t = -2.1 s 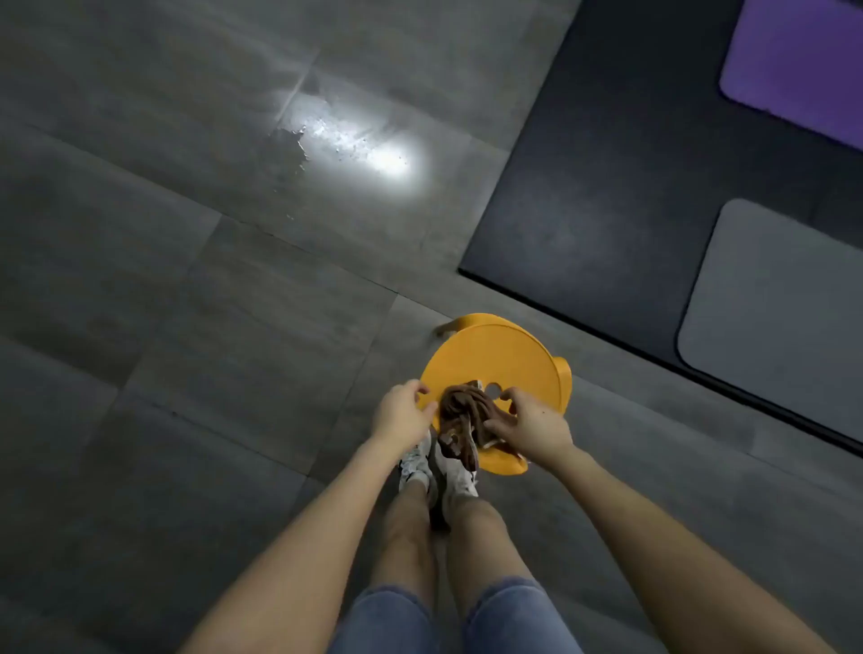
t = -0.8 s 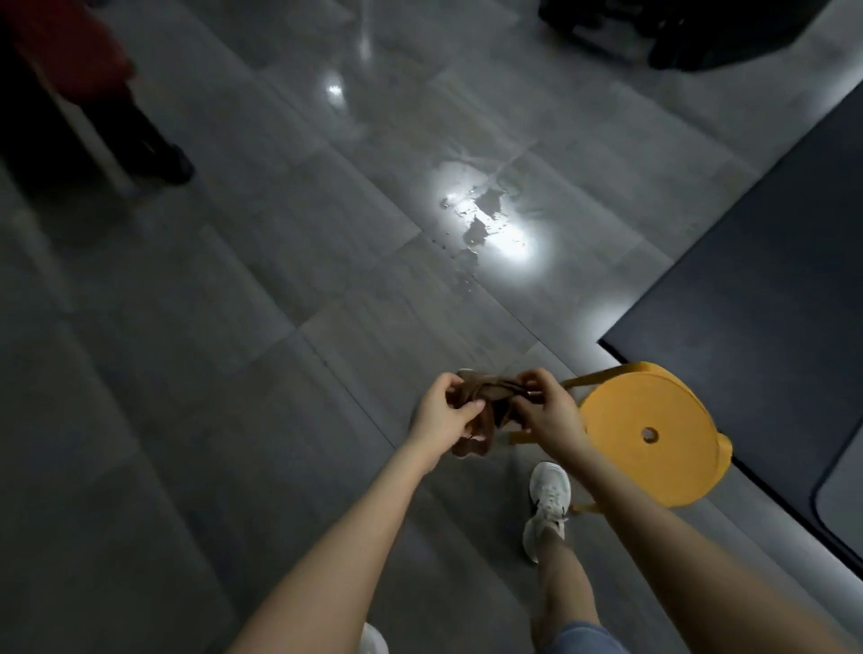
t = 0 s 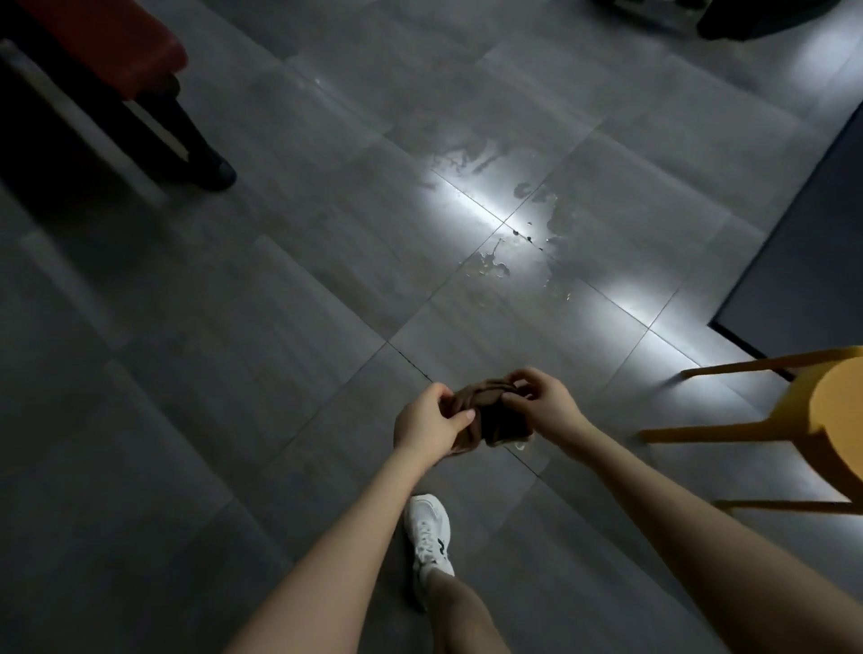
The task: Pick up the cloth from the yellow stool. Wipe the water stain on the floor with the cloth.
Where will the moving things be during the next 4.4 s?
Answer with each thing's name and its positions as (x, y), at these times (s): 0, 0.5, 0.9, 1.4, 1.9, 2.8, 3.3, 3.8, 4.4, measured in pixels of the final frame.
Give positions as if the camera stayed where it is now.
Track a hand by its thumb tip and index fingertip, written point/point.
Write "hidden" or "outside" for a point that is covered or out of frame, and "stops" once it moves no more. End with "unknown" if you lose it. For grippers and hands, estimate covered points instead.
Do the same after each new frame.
brown cloth with white trim: (488, 414) (402, 378) (407, 395) (410, 386) (324, 389) (331, 314) (314, 332) (297, 402) (400, 425)
left hand: (474, 410)/(458, 405) (387, 373)/(384, 367) (400, 377)/(399, 375) (335, 358)/(339, 357) (264, 356)/(270, 349) (234, 357)/(230, 344) (216, 367)/(217, 352) (228, 362)/(233, 350) (339, 369)/(350, 359)
right hand: (500, 395)/(501, 384) (412, 361)/(415, 356) (418, 386)/(422, 384) (407, 380)/(434, 367) (320, 397)/(316, 377) (313, 306)/(331, 291) (301, 333)/(309, 313) (297, 420)/(282, 404) (390, 432)/(388, 410)

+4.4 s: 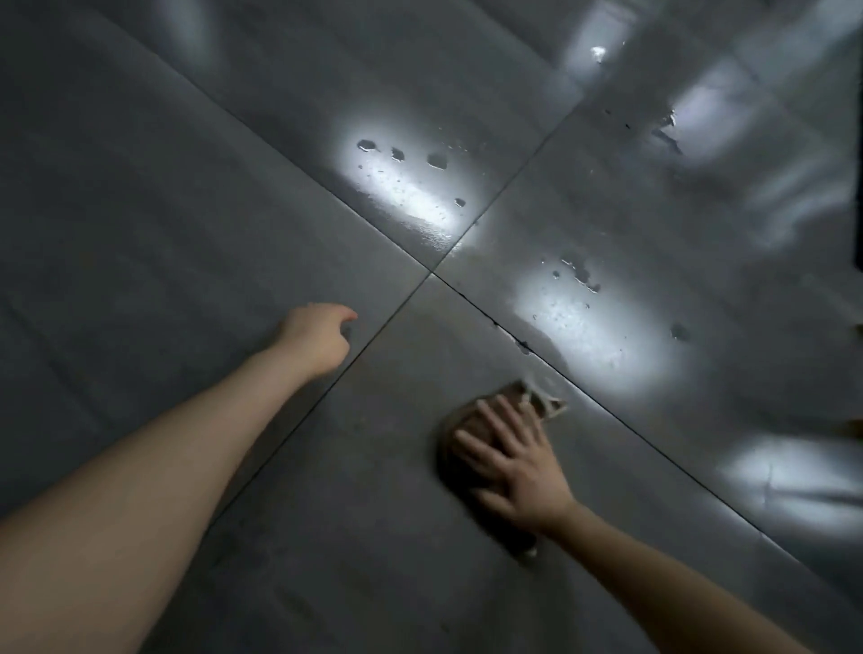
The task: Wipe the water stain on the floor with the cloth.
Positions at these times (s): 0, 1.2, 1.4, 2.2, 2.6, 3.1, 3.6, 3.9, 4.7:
brown cloth with white trim: (494, 458) (448, 266) (465, 304) (436, 196) (267, 179) (226, 63) (339, 141) (405, 225) (565, 270)
left hand: (331, 331)/(350, 307) (338, 193)/(332, 191) (341, 136)/(334, 130) (176, 84)/(167, 80) (160, 68)/(166, 73) (139, 66)/(137, 70) (156, 78)/(152, 77) (233, 108)/(237, 105) (491, 193)/(492, 197)
right hand: (466, 480)/(456, 426) (414, 270)/(424, 236) (430, 317)/(432, 274) (397, 187)/(427, 171) (243, 197)/(239, 156) (186, 62)/(198, 31) (300, 142)/(319, 111) (388, 253)/(372, 200) (534, 248)/(560, 231)

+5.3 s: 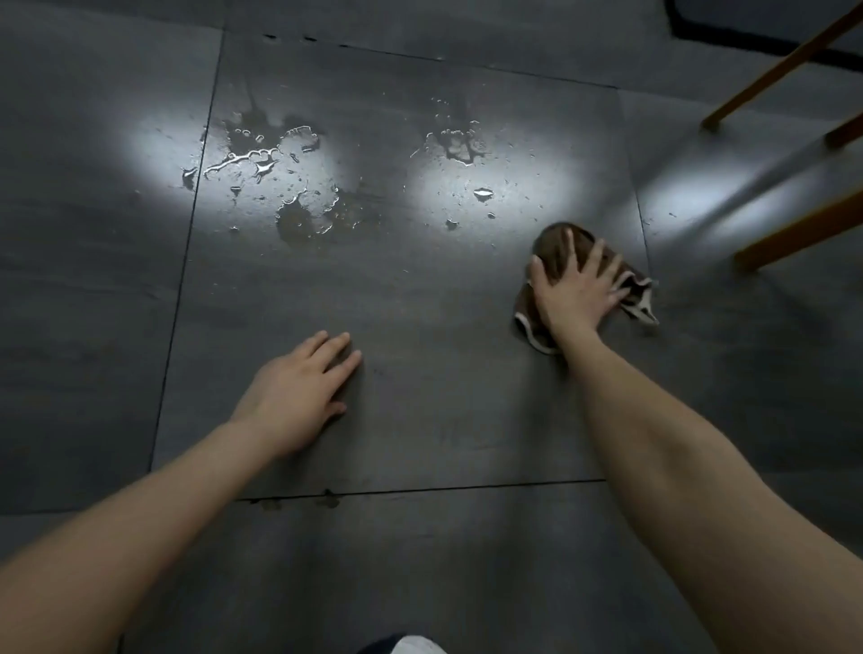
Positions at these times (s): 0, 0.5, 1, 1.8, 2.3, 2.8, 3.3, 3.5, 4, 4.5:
brown cloth with white trim: (577, 286) (630, 296) (286, 308) (248, 366) (43, 326) outside outside outside outside (60, 120)
left hand: (353, 394)/(363, 338) (353, 408)/(383, 332) (245, 377)/(237, 378) outside outside outside outside outside outside outside
right hand: (531, 261)/(567, 240) (584, 279)/(616, 261) (248, 359)/(228, 304) (257, 402)/(191, 367) (15, 373)/outside outside outside outside outside outside/(34, 91)

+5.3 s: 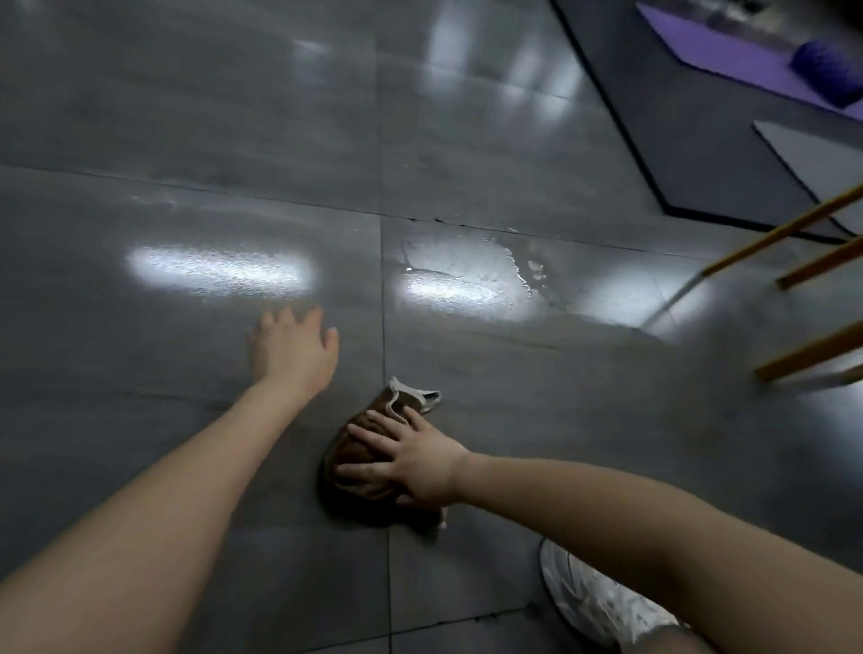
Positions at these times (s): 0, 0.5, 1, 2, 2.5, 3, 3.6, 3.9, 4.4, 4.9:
brown cloth with white trim: (378, 458) (675, 440) (535, 299) (468, 283) (485, 229) (445, 231) (382, 285) (557, 341) (587, 298) (410, 190)
left hand: (329, 332)/(313, 317) (436, 354)/(408, 332) (432, 332)/(412, 318) (347, 325)/(332, 310) (280, 286)/(256, 263) (211, 303)/(194, 286) (227, 224)/(220, 201) (333, 179)/(343, 170) (346, 213)/(346, 206) (376, 236)/(368, 223)
right hand: (395, 493)/(343, 458) (642, 427)/(661, 427) (511, 294)/(509, 277) (442, 289)/(434, 269) (449, 218)/(465, 205) (426, 242)/(422, 222) (364, 301)/(351, 281) (535, 335)/(542, 312) (567, 272)/(588, 267) (392, 200)/(383, 183)

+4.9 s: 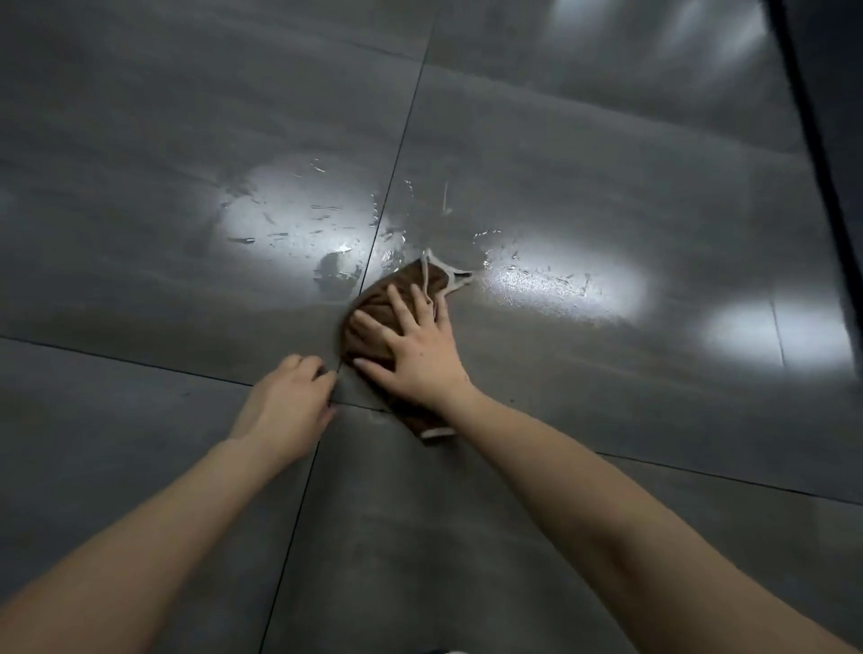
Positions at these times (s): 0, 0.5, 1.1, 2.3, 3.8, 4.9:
brown cloth with white trim: (402, 337) (576, 280) (463, 322) outside (159, 442) (658, 376)
left hand: (319, 431)/(315, 401) (315, 459)/(322, 402) (25, 375)/(26, 376) outside outside (329, 228)/(325, 206)
right hand: (363, 363)/(364, 319) (532, 257)/(566, 241) (425, 316)/(431, 275) (7, 554)/outside (166, 499)/(111, 448) (619, 351)/(646, 347)

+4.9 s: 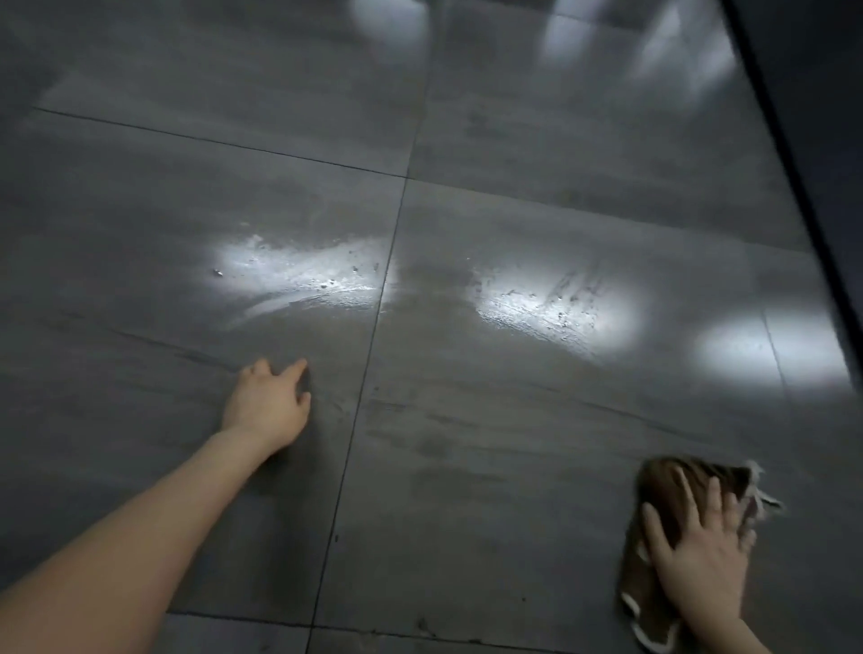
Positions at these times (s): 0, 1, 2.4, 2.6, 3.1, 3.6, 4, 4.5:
brown cloth with white trim: (685, 537) (463, 254) (47, 273) (10, 289) (478, 232) (596, 456) (666, 302) (549, 199)
left hand: (307, 390)/(303, 357) (293, 396)/(299, 351) outside (8, 380)/outside (293, 297)/(274, 257) (447, 350)/(443, 295) (488, 340)/(475, 250) (485, 340)/(473, 252)
right hand: (639, 510)/(666, 487) (421, 247)/(443, 218) outside outside (446, 219)/(468, 198) (566, 475)/(580, 418) (635, 271)/(668, 264) (527, 196)/(534, 169)

